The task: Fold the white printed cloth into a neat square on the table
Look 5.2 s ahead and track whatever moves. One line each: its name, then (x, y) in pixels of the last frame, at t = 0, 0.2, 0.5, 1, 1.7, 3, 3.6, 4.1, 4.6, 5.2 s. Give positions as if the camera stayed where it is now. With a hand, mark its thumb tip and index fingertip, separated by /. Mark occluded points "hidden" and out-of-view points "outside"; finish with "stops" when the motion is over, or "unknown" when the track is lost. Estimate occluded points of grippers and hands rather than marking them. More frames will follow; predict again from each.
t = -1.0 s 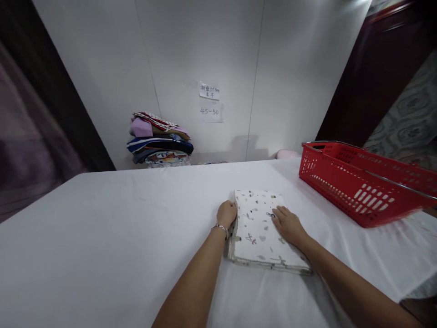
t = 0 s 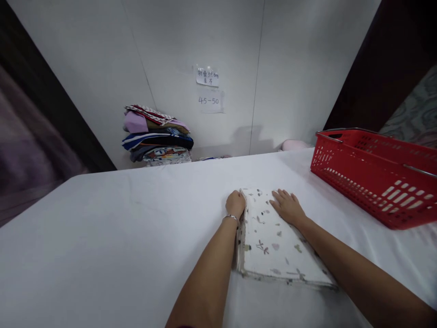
white printed cloth: (277, 233) (276, 234) (275, 233) (277, 233) (280, 240) (281, 241) (282, 243) stops
left hand: (241, 195)/(242, 197) (241, 197)/(243, 199) (243, 209)/(240, 204) (245, 230)/(241, 225) (244, 252)/(240, 240) (244, 254)/(243, 251) (247, 252)/(243, 259) (245, 246)/(242, 258) (249, 250)/(249, 254) (253, 247)/(248, 254)
right hand: (272, 203)/(272, 194) (272, 202)/(272, 193) (282, 216)/(280, 206) (302, 252)/(295, 236) (251, 281)/(246, 260) (260, 274)/(252, 274) (253, 284)/(248, 270) (255, 280)/(248, 271) (254, 288)/(247, 275) (254, 287)/(246, 275)

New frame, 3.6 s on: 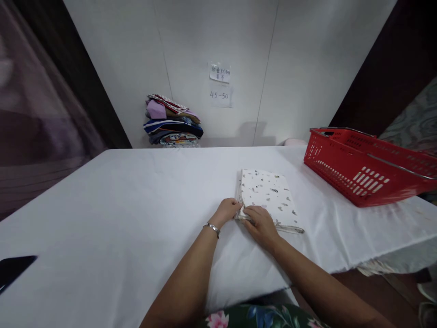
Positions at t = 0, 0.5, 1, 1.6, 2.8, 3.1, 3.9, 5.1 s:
left hand: (242, 205)/(239, 209) (241, 202)/(238, 209) (244, 203)/(243, 206) (247, 201)/(243, 207) (240, 202)/(236, 203) (240, 201)/(236, 203) (251, 210)/(248, 212) (251, 210)/(248, 212)
right hand: (244, 220)/(242, 213) (246, 218)/(242, 214) (245, 221)/(241, 214) (245, 221)/(240, 215) (259, 220)/(253, 210) (288, 204)/(292, 198) (274, 197)/(270, 189) (246, 178)/(244, 174)

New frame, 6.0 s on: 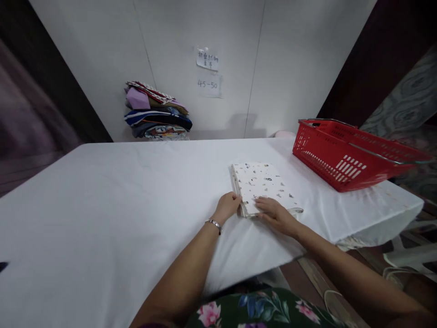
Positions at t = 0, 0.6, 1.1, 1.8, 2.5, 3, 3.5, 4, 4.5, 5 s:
left hand: (240, 199)/(239, 203) (241, 209)/(239, 210) (243, 213)/(242, 214) (246, 204)/(241, 209) (247, 207)/(244, 214) (247, 209)/(245, 216) (246, 210)/(243, 216) (244, 207)/(242, 213) (231, 171)/(228, 170) (231, 168)/(237, 165)
right hand: (260, 214)/(253, 205) (251, 214)/(245, 210) (249, 218)/(244, 207) (253, 212)/(247, 202) (255, 206)/(248, 200) (255, 208)/(250, 201) (252, 217)/(246, 202) stops

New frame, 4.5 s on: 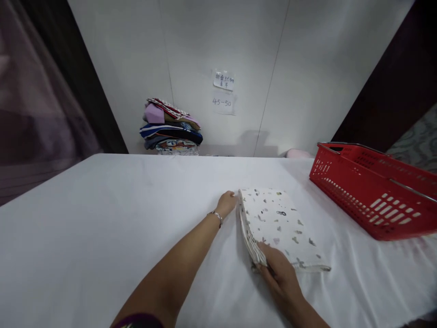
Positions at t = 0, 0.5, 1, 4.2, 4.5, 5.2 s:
left hand: (238, 198)/(236, 195) (240, 193)/(246, 189) (240, 189)/(245, 188) (247, 196)/(244, 201) (245, 191)/(243, 194) (243, 192)/(238, 189)
right hand: (263, 265)/(258, 247) (262, 265)/(255, 245) (264, 266)/(250, 248) (260, 269)/(245, 255) stops

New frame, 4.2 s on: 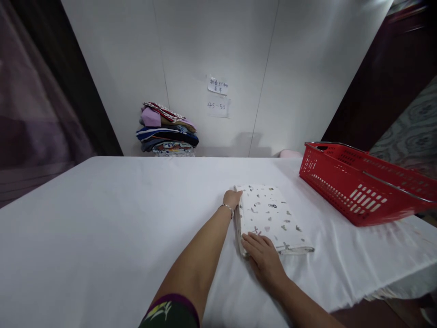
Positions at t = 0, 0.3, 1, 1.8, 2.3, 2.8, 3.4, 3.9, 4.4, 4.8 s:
white printed cloth: (269, 218) (268, 217) (268, 217) (269, 218) (275, 223) (273, 224) (246, 238) (220, 228) stops
left hand: (242, 192)/(239, 197) (240, 188)/(238, 191) (238, 189)/(233, 187) (244, 215)/(235, 202) (257, 229)/(250, 216) (246, 193)/(241, 190) (206, 246)/(197, 251) (190, 252)/(174, 267) (186, 265)/(176, 247) (180, 275)/(189, 256)
right hand: (254, 254)/(240, 242) (254, 254)/(240, 242) (253, 256)/(239, 242) (290, 220)/(294, 212) (297, 219)/(300, 210) (289, 213)/(293, 214) (254, 210)/(252, 201) (244, 194)/(242, 189) (274, 251)/(265, 237) (273, 252)/(262, 237)

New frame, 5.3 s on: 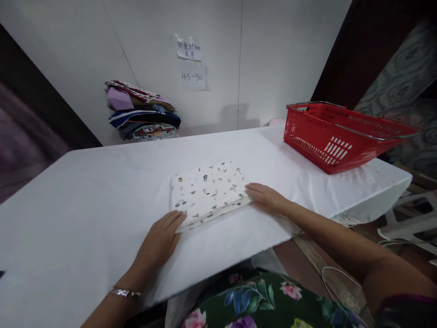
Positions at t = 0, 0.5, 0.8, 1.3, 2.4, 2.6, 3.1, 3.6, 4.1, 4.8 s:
white printed cloth: (209, 193) (209, 190) (209, 189) (208, 189) (209, 193) (209, 195) (208, 194) (206, 187) (202, 173) (209, 182)
left hand: (175, 232)/(186, 216) (178, 222)/(183, 212) (178, 218)/(183, 208) (178, 209)/(182, 204) (179, 226)/(184, 215) (178, 230)/(184, 218) (177, 228)/(184, 218) (173, 208)/(176, 199) (163, 143)/(164, 145) (177, 134)/(174, 136)
right hand: (255, 202)/(246, 191) (253, 206)/(245, 191) (251, 207)/(243, 191) (244, 204)/(236, 191) (251, 199)/(243, 194) (252, 203)/(244, 195) (254, 201)/(243, 194) (250, 180)/(242, 171) (230, 132)/(228, 131) (212, 129)/(213, 129)

